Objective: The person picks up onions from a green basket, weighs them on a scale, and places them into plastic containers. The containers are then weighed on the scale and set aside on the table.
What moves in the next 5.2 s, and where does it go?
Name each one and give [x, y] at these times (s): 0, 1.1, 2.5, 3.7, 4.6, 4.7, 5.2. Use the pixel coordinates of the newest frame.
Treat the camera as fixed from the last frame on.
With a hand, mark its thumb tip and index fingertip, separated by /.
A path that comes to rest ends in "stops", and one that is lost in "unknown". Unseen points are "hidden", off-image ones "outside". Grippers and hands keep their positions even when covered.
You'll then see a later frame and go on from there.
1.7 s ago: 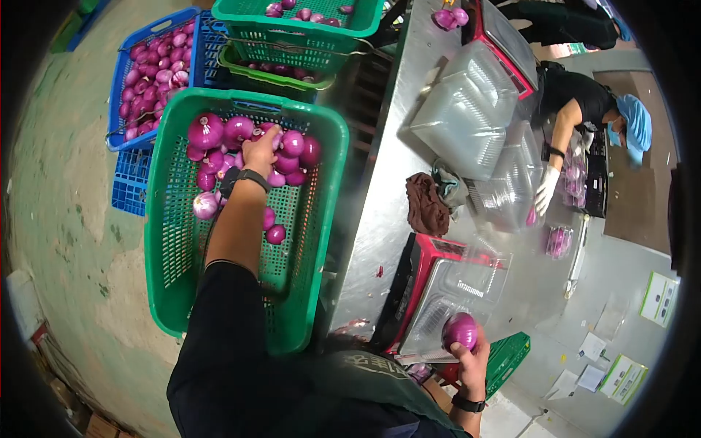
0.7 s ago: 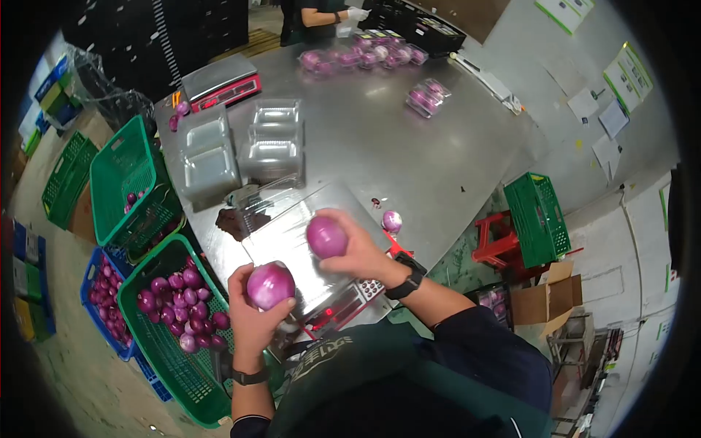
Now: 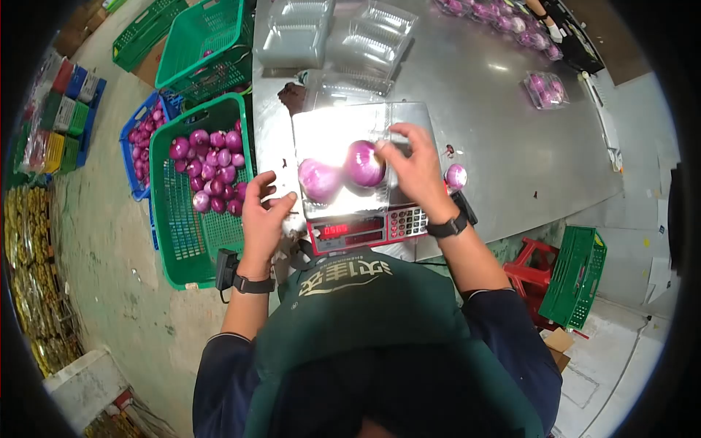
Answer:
red onion: [365, 164] [440, 149] hidden hidden hidden hidden hidden
red onion: [320, 181] [383, 160] hidden hidden hidden hidden hidden
clear plastic clamshell container: [344, 164] [377, 155] [526, 86] stops
clear plastic clamshell container: hidden hidden [363, 47] [351, 150] stops
red onion: hidden hidden hidden [227, 149] [280, 151] [305, 135] [378, 133]
red onion: hidden hidden hidden hidden [223, 183] [226, 182] [243, 163]
left hand: [293, 197]/[274, 177] [353, 179]/[348, 163] [209, 213]/[210, 211] [237, 145]/[221, 134] [243, 175]/[242, 174] [243, 176]/[236, 173] [245, 162]/[246, 164]
right hand: [378, 148]/[393, 131] [441, 185]/[449, 171] [359, 57]/[364, 61] [305, 172]/[320, 148] [230, 164]/[269, 118] [255, 125]/[299, 103] [363, 101]/[365, 108]

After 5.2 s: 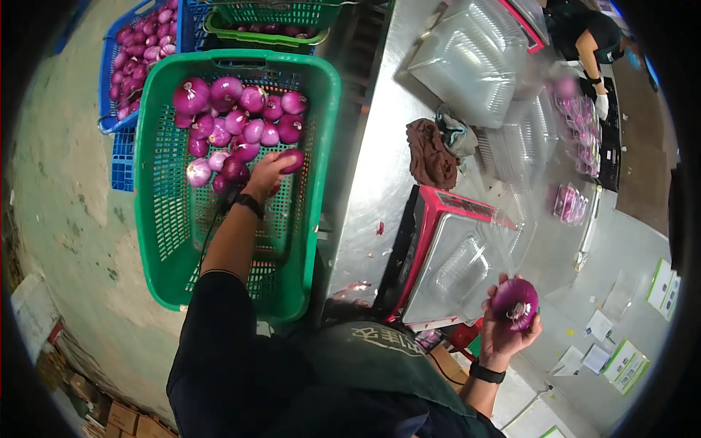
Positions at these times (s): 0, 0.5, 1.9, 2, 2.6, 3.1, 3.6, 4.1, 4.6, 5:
clear plastic clamshell container: [466, 268] [466, 268] [453, 276] [459, 284] [459, 279] [459, 277] [501, 260] [558, 202] stops
red onion: [514, 303] [510, 305] [479, 297] [479, 297] [483, 285] [477, 281] [509, 264] [558, 210] stops
red onion: [288, 161] [351, 281] [462, 322] [462, 322] [451, 299] [456, 287] [499, 260] [562, 196] stops
left hand: [293, 162]/[287, 157] [321, 292]/[362, 240] [438, 340]/[433, 321] [443, 346]/[442, 332] [448, 329]/[440, 319] [487, 324]/[473, 292] [514, 319]/[513, 299] [489, 330]/[488, 319] [467, 377]/[469, 367] [512, 371]/[517, 360]
right hand: [540, 314]/[520, 275] [532, 332]/[525, 296] [519, 281]/[525, 254] [521, 298]/[534, 267] [482, 329]/[489, 304] [501, 317]/[502, 297] [534, 294]/[528, 278] [556, 248]/[555, 245] [512, 329]/[512, 325] [543, 311]/[545, 307]

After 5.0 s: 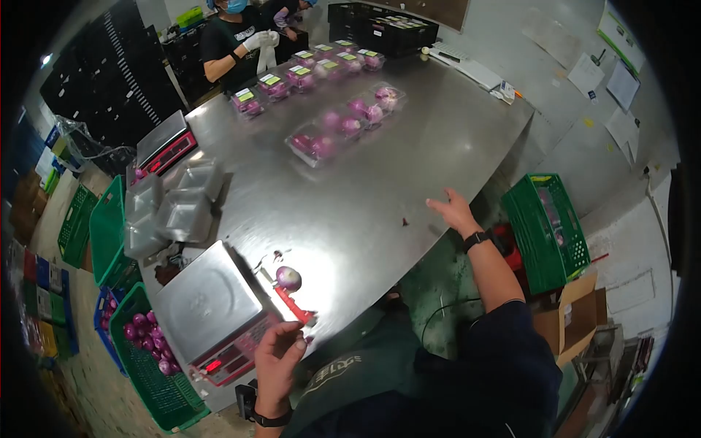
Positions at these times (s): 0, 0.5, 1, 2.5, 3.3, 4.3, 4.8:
clear plastic clamshell container: [312, 146] [312, 146] [312, 142] [303, 107] stops
red onion: [322, 147] [322, 147] [322, 146] [306, 111] stops
red onion: [302, 142] [302, 142] [301, 141] [292, 105] stops
clear plastic container of onions: [366, 112] [366, 112] [366, 112] [355, 78] stops
clear plastic container of onions: [386, 99] [386, 99] [389, 98] [377, 67] stops
left hand: [305, 343]/[296, 325] [360, 165]/[331, 154] [349, 137]/[323, 119] [365, 189]/[355, 186] [366, 202]/[360, 195] [365, 212]/[356, 203] [366, 215]/[358, 208]
right hand: [431, 202]/[447, 190] [416, 119]/[420, 103] [393, 106]/[402, 87] [368, 78]/[372, 68] [401, 130]/[395, 124] [415, 179]/[410, 175] [415, 184]/[410, 181]

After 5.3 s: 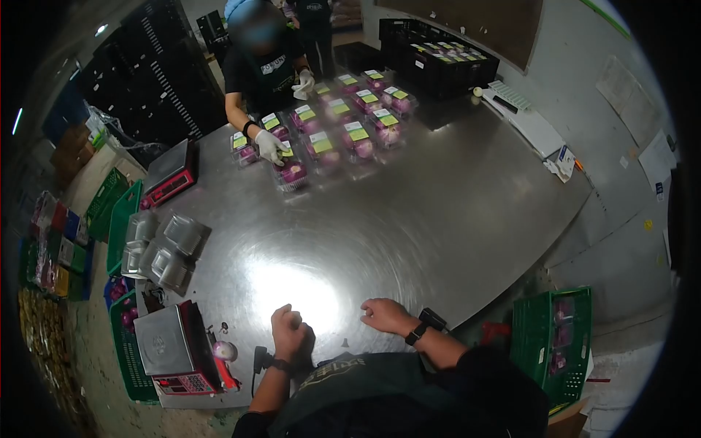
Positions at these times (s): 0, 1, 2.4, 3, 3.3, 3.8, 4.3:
left hand: [302, 326]/[298, 318] [303, 325]/[299, 317] [302, 326]/[298, 316] [303, 324]/[298, 322] [302, 347]/[298, 342] [239, 407]/[238, 401] [194, 434]/[194, 432]
right hand: [365, 318]/[365, 309] [364, 314]/[364, 308] [365, 312]/[366, 307] [365, 314]/[366, 307] [349, 327]/[350, 320] [256, 387]/[258, 375] [165, 349]/[168, 335]

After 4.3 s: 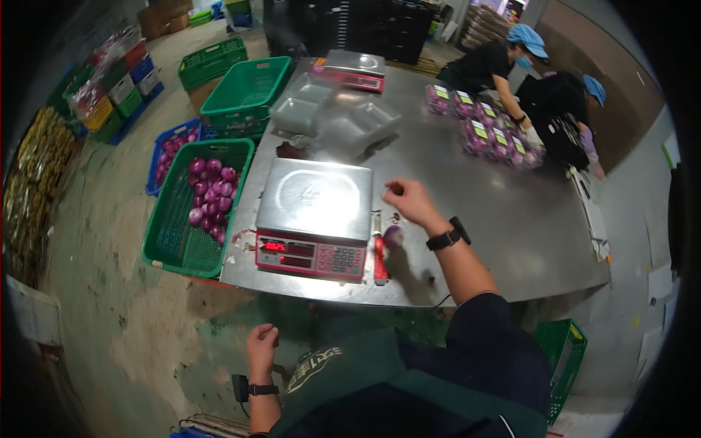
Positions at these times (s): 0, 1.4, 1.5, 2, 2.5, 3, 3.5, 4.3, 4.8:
clear plastic clamshell container: hidden [331, 152] [324, 182] [318, 195] stops
red onion: hidden hidden hidden [220, 202] [194, 151] [236, 146] [255, 143] [284, 141] [303, 156]
red onion: hidden [213, 165] [213, 165] [213, 165] [213, 165] [213, 165] [213, 166] [218, 138] [287, 172]
left hand: [275, 330]/[272, 328] [219, 212]/[218, 209] [225, 216]/[224, 212] [237, 223]/[235, 216] [209, 160]/[229, 158] [201, 170]/[202, 175] [213, 157]/[217, 170] [221, 166]/[233, 136] [295, 200]/[301, 171]
right hand: [384, 197]/[387, 187] [307, 169]/[309, 166] [301, 198]/[301, 192] [262, 180]/[273, 165] [206, 184]/[214, 151] [228, 147]/[262, 147] [245, 138]/[278, 145] [296, 173]/[325, 150] [319, 199]/[326, 173]

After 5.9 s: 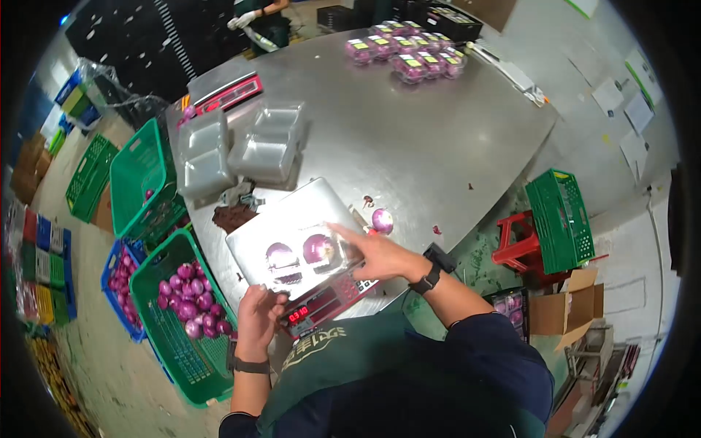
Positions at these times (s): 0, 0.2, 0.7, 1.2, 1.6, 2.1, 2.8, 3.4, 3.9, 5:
clear plastic clamshell container: [301, 255] [302, 253] [330, 224] [378, 139] [382, 66] [382, 66] hidden hidden hidden hidden
red onion: [319, 250] [327, 245] [351, 211] [383, 129] [390, 59] hidden hidden hidden hidden hidden
red onion: [282, 258] [288, 259] [316, 219] [365, 119] [379, 52] hidden hidden hidden hidden hidden
clear plastic clamshell container: hidden hidden hidden [266, 144] [266, 144] [257, 153] [233, 159] [261, 249] stops
large red onion: [183, 294] [183, 294] [183, 294] [183, 294] [183, 294] [183, 294] [183, 294] [200, 308] [202, 287] [273, 245]
left hand: [263, 288]/[265, 288] [278, 288]/[271, 289] [303, 252]/[296, 240] [269, 257]/[267, 254] [218, 297]/[218, 297] [181, 349]/[183, 349] [177, 318]/[178, 321] [166, 309]/[173, 302] [179, 309]/[199, 296] [210, 316]/[202, 315]
right hand: [356, 274]/[332, 225] [349, 262]/[343, 233] [371, 216]/[372, 202] [393, 127]/[383, 137] [335, 114]/[341, 107] [265, 169]/[270, 170] [247, 189]/[259, 184] [220, 276]/[216, 254] [173, 313]/[182, 258] [277, 223]/[290, 214]

